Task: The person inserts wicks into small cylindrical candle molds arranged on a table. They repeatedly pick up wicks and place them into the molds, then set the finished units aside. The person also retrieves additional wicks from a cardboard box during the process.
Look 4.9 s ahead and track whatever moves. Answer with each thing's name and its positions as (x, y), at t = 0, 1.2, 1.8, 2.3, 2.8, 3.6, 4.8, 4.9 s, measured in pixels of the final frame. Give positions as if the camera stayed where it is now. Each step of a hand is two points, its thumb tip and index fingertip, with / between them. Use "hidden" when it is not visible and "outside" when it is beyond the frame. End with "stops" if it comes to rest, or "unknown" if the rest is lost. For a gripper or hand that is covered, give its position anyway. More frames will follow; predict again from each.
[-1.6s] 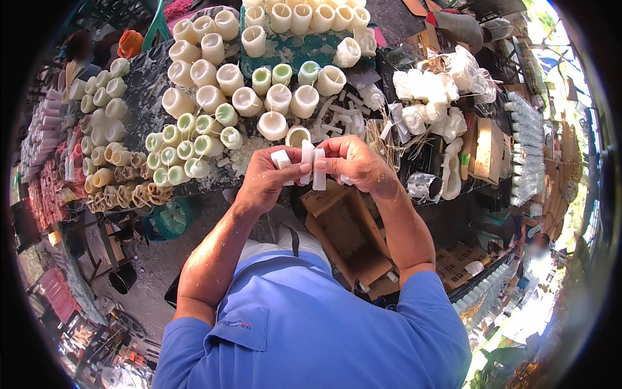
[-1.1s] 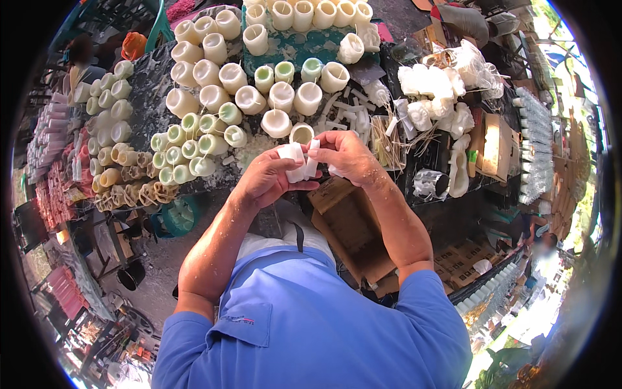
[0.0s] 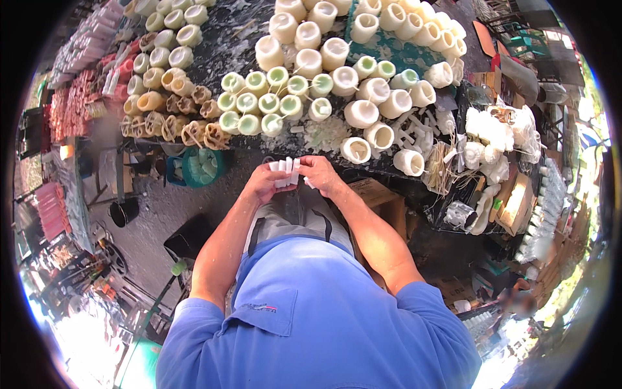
bunch of white wax sticks: (285, 172) (282, 167) (283, 162) (286, 158) (286, 158) (287, 159) (278, 174) (282, 175)
flat metal scraper: (444, 99) (444, 99) (461, 108) (308, 154) (300, 156) (299, 154) (339, 147) (404, 140)
left hand: (287, 172)/(290, 166) (290, 170)/(288, 162) (289, 163)/(286, 156) (294, 163)/(292, 156) (293, 163)/(293, 159) (294, 164)/(293, 160) (282, 182)/(289, 172) (283, 184)/(293, 172)
right hand: (294, 166)/(291, 166) (430, 117)/(435, 115) (466, 116)/(467, 113) (322, 163)/(328, 162) (311, 159)/(315, 156) (310, 159)/(311, 156) (348, 152)/(355, 152) (406, 147)/(412, 149)

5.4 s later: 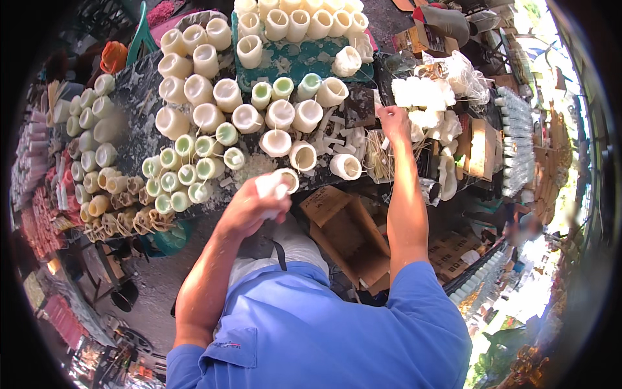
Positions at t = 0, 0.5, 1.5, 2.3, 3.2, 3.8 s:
textured white candle mold: (362, 46) (362, 46) (367, 60) stops
white cylindrical candle mold: (288, 180) (288, 180) (288, 180) (288, 180) (288, 180) (288, 204)
left hand: (286, 205)/(288, 188) (341, 157)/(338, 135) (292, 195)/(291, 175) (284, 190)/(286, 168) (249, 224)/(251, 202) (272, 210)/(282, 188)
right hand: (373, 110)/(380, 116) (361, 87)/(365, 86) (360, 65)/(371, 52) (365, 68)/(375, 59) (319, 201)/(326, 191) (281, 216)/(297, 191)

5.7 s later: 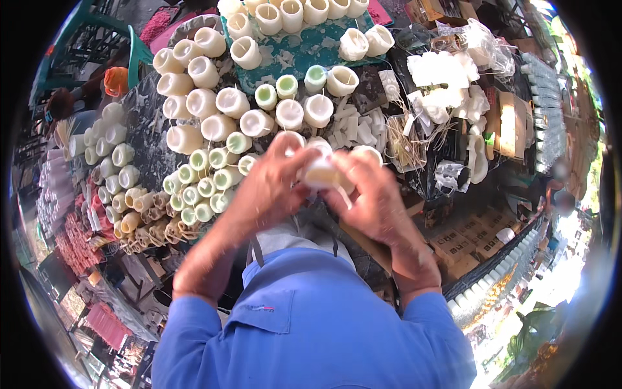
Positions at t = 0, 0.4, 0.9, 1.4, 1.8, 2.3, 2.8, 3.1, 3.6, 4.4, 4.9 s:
white cylindrical candle mold: (322, 172) (303, 173) (304, 168) (306, 167) (312, 163) (309, 163) (306, 168) (302, 168) stops
single white wax stick: hidden hidden hidden (353, 98) (328, 169) (308, 168) (308, 169) (304, 170) stops
left hand: (309, 184)/(319, 147) (298, 185)/(297, 167) (298, 187)/(292, 159) (299, 183)/(291, 154) (299, 180)/(290, 166) (300, 179)/(292, 162) (298, 176)/(303, 164) (297, 176)/(302, 166) (292, 179)/(307, 170) (290, 179)/(292, 167) (298, 183)/(286, 160)
right hand: (334, 183)/(336, 149) (328, 180)/(330, 163) (352, 103)/(351, 96) (358, 104)/(362, 98) (334, 176)/(334, 166) (318, 173)/(313, 166) (317, 172)/(315, 164) (311, 175)/(312, 169) (310, 174)/(315, 168) (307, 177)/(312, 171) (313, 172)/(315, 169)

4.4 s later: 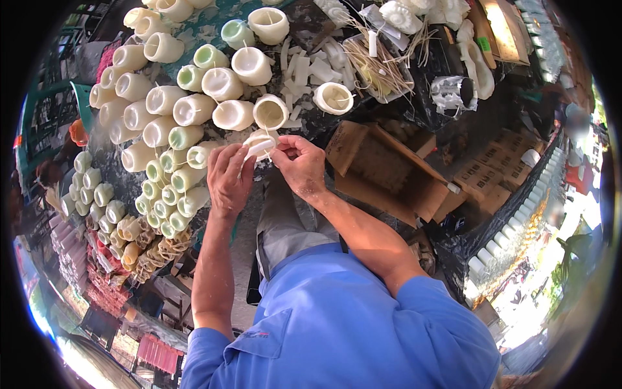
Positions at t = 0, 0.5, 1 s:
left hand: (252, 159)/(246, 146) (266, 160)/(245, 140) (259, 147)/(252, 139)
right hand: (272, 150)/(278, 141) (278, 142)/(282, 138) (280, 139)/(284, 133)

